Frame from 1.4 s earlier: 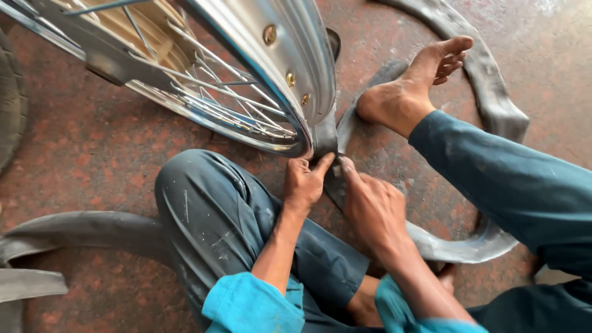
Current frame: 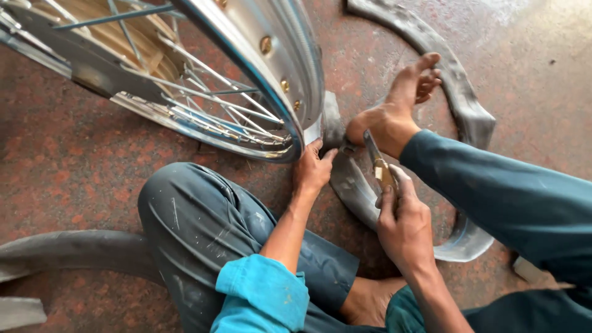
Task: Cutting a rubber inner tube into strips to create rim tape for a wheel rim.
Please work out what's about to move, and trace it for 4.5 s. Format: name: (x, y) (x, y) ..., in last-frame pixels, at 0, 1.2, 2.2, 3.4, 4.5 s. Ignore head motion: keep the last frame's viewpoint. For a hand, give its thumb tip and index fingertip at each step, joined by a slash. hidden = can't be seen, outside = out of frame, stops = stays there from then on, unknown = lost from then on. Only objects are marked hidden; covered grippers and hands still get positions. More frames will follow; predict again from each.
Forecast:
wooden-handled knife: (380, 166) (347, 162) (394, 166) (360, 158) (346, 158)
left hand: (336, 148)/(324, 138) (331, 146)/(327, 145) (322, 152)/(314, 141) (345, 153)/(336, 156) (339, 155)/(333, 154)
right hand: (388, 189)/(394, 164) (365, 184)/(353, 159) (406, 189)/(410, 166) (372, 178)/(366, 156) (361, 181)/(354, 159)

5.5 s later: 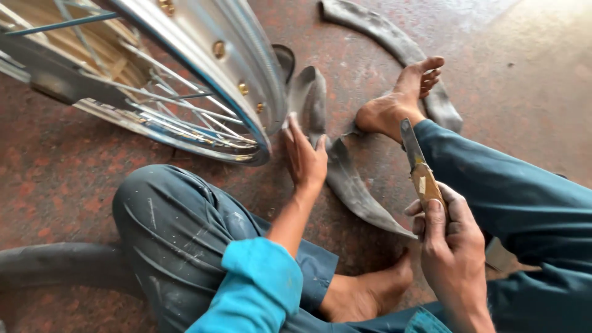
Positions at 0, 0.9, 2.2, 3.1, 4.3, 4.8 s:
wooden-handled knife: (422, 176) (516, 110) hidden (404, 129) (409, 138) (396, 125)
grey rubber inner tube with slit end: (350, 187) (399, 138) hidden (398, 135) (393, 157) (394, 145)
chrome spoked wheel rim: (157, 74) (224, 27) (261, 87) stops
left hand: (326, 136)/(302, 117) (383, 210)/(401, 196) (387, 123)/(369, 100) (381, 112)/(376, 110) (375, 118)/(370, 114) (374, 113)/(370, 110)
right hand: (429, 202)/(424, 182) (473, 155)/(467, 149) unknown

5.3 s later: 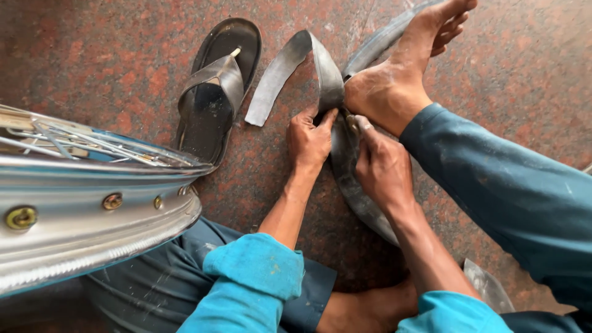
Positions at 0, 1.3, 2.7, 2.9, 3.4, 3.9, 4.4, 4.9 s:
wooden-handled knife: (352, 123) (346, 132) (356, 132) (353, 142) (344, 139) (336, 139) (332, 151) (332, 145)
grey rubber inner tube with slit end: (344, 168) (335, 167) (340, 165) (339, 166) (338, 171) (332, 173) (328, 176) (323, 179)
left hand: (334, 111)/(330, 109) (331, 118)/(333, 111) (337, 118)/(331, 113) (331, 122)/(324, 119) (327, 123)/(326, 122) (325, 129)/(327, 125) (323, 132)/(326, 129) (325, 135)/(328, 133)
right hand: (364, 142)/(356, 122) (362, 153)/(351, 129) (366, 147)/(365, 128) (363, 155)/(362, 135) (354, 150)/(349, 131) (348, 152)/(342, 133) (346, 167)/(338, 144) (341, 160)/(334, 139)

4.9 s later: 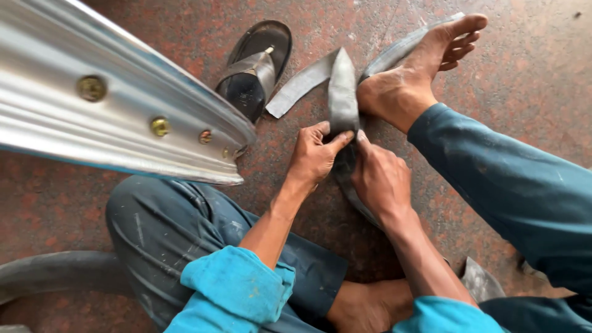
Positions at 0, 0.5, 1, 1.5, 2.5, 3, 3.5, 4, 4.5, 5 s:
wooden-handled knife: (357, 142) (360, 157) (354, 151) (352, 159) (347, 168) (385, 170) (369, 173) (355, 156) (351, 166) (350, 165)
grey rubber inner tube with slit end: (344, 174) (348, 178) (346, 180) (345, 183) (337, 184) (357, 191) (360, 186) (352, 180) (346, 183) (345, 182)
left hand: (350, 132)/(353, 130) (347, 136)/(344, 128) (343, 143)/(342, 141) (342, 146)/(340, 145) (330, 143)/(329, 141) (338, 152)/(323, 151) (348, 149)/(332, 149) (345, 144)/(329, 155) (341, 145)/(336, 152) (340, 147)/(338, 146)
right hand: (364, 156)/(359, 136) (367, 173)/(368, 153) (363, 169)/(360, 152) (361, 176)/(354, 155) (357, 187)/(355, 167) (393, 186)/(396, 169) (380, 189)/(379, 165) (365, 173)/(361, 151) (363, 186)/(357, 160) (363, 185)/(357, 161)

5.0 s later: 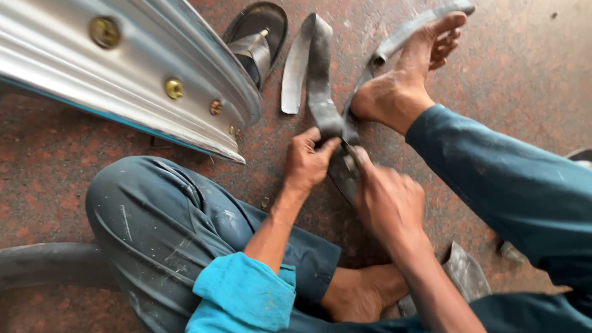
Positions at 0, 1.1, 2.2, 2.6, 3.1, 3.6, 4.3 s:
wooden-handled knife: (350, 155) (407, 178) (358, 131) (351, 135) (355, 158) (343, 144) (389, 161)
grey rubber inner tube with slit end: (343, 174) (359, 186) (350, 161) (345, 161) (344, 169) (338, 168) (348, 175)
left hand: (338, 139)/(336, 138) (341, 137)/(331, 132) (347, 122)/(344, 120) (342, 126)/(342, 125) (338, 127)/(338, 126) (335, 129)/(337, 126) (322, 114)/(322, 108)
right hand: (363, 175)/(356, 152) (417, 202)/(421, 174) (368, 148)/(364, 127) (363, 151)/(358, 131) (369, 174)/(360, 149) (362, 164)/(351, 138) (395, 187)/(399, 161)

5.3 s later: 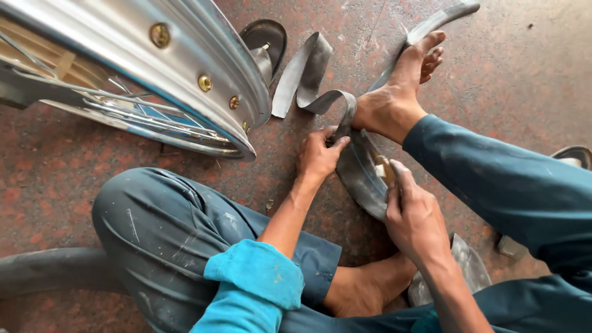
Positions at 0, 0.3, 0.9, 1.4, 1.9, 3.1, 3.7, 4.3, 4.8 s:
wooden-handled knife: (383, 167) (366, 156) (357, 151) (350, 141) (359, 156) (349, 160) (339, 157) (349, 166) (368, 154)
grey rubber inner tube with slit end: (359, 178) (349, 170) (346, 172) (344, 171) (352, 183) (345, 187) (336, 181) (342, 183) (353, 175)
left hand: (349, 138)/(343, 131) (340, 133)/(341, 130) (339, 134)/(339, 131) (335, 135)/(337, 129) (332, 135)/(331, 128) (330, 143)/(330, 139) (327, 140)/(326, 137) (332, 146)/(324, 148) (342, 139)/(334, 133)
right hand: (392, 186)/(393, 160) (375, 177)/(375, 152) (368, 170)/(359, 149) (364, 160)/(359, 149) (370, 169)/(362, 154) (364, 177)/(351, 153) (359, 176)/(347, 153) (364, 185)/(358, 163) (378, 173)/(378, 152)

